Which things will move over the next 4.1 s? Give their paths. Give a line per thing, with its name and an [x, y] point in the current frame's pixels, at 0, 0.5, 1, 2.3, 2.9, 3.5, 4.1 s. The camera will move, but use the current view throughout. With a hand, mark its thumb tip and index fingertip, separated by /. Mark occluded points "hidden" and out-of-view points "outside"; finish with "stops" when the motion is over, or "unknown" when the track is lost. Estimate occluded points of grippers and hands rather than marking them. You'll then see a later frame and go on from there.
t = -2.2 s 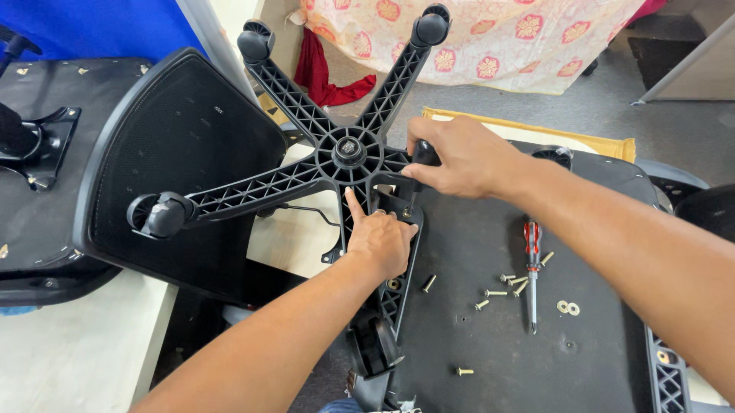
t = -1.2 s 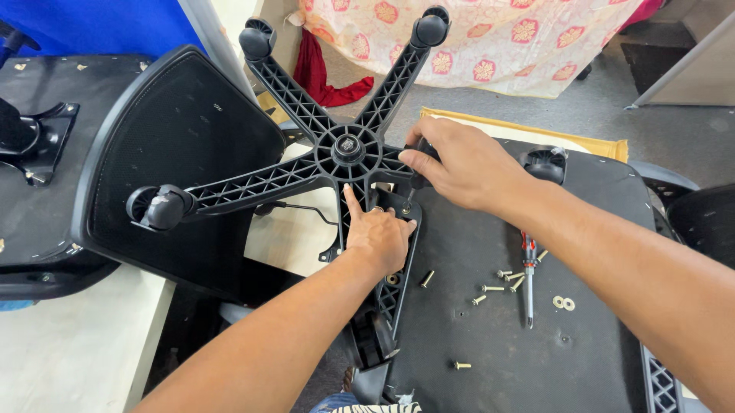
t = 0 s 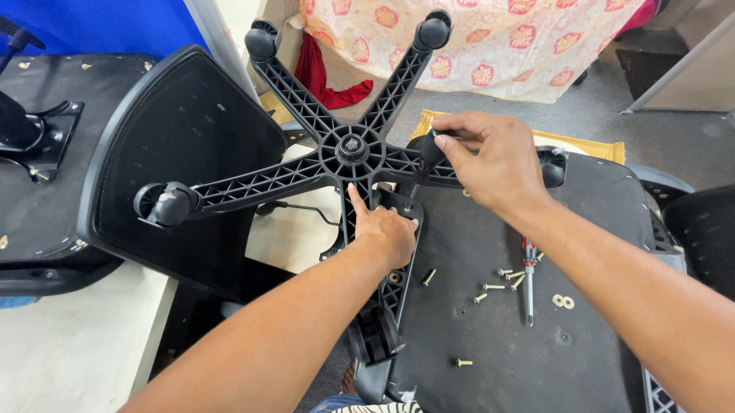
right hand: [436, 140]/[434, 123] [427, 155]/[425, 133] [429, 156]/[425, 135] [442, 156]/[436, 124] [440, 157]/[436, 128] [436, 160]/[431, 130] [429, 155]/[423, 136]

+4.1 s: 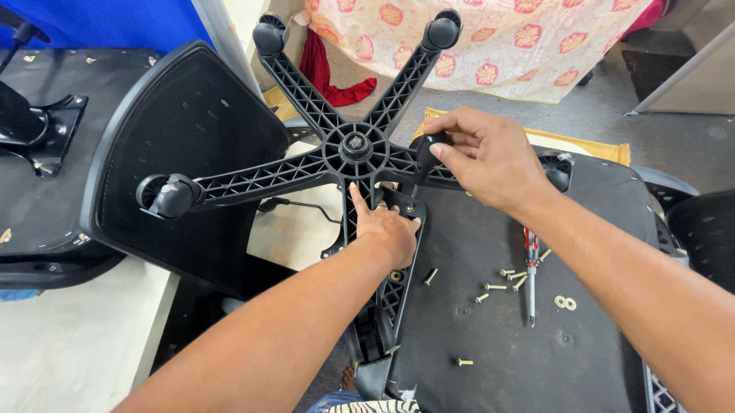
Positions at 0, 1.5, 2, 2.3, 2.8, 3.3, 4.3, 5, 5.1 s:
black-handled screwdriver: [425, 162] [433, 165] [431, 165] [428, 163] [422, 168] [435, 166] [389, 204] [511, 166] [509, 168]
left hand: [392, 246]/[416, 219] [393, 249]/[418, 219] [390, 252]/[417, 219] [391, 251]/[418, 218] [391, 250]/[417, 219] [394, 252]/[415, 223] [393, 262]/[402, 226] [401, 257]/[421, 220] [400, 254]/[421, 219]
right hand: [434, 155]/[429, 136] [441, 155]/[434, 142] [433, 171]/[440, 140] [435, 159]/[427, 126] [432, 163]/[420, 139] [449, 158]/[450, 130] [420, 232]/[390, 211] [496, 179]/[492, 159] [498, 161]/[488, 161]

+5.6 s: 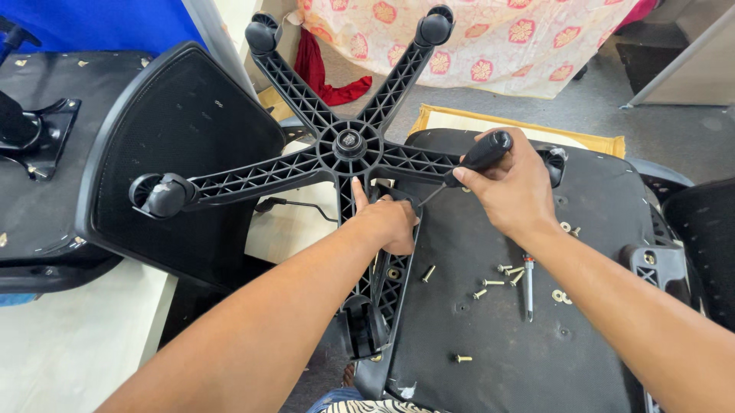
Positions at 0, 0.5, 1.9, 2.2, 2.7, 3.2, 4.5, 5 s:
black-handled screwdriver: [470, 164] [456, 169] [422, 175] [425, 226] [461, 158] [447, 168] [424, 159] [426, 160]
left hand: [395, 245]/[413, 223] [398, 257]/[420, 221] [410, 250]/[412, 207] [402, 259]/[423, 219] [403, 258]/[415, 211] stops
right hand: [459, 174]/[478, 143] [446, 180]/[458, 151] [444, 189]/[417, 166] [426, 239]/[395, 207] [456, 167]/[475, 125] [442, 180]/[450, 150] [431, 144]/[423, 127] [430, 147]/[426, 126]

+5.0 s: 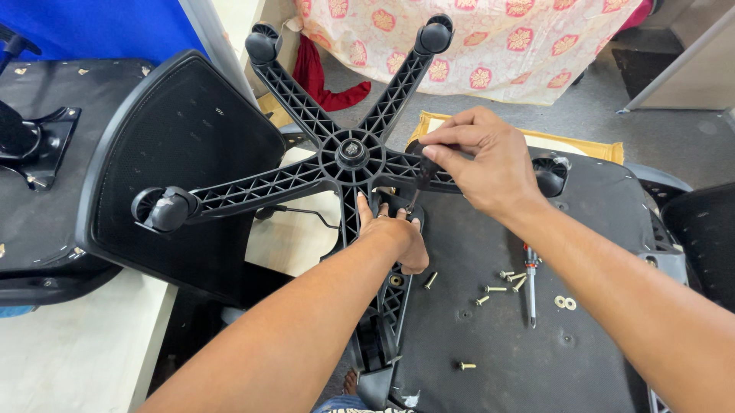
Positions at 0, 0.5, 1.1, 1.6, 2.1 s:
right hand: [430, 158]/[426, 136] [434, 146]/[423, 122] [429, 152]/[428, 132] [421, 156]/[421, 136] [427, 154]/[445, 147]

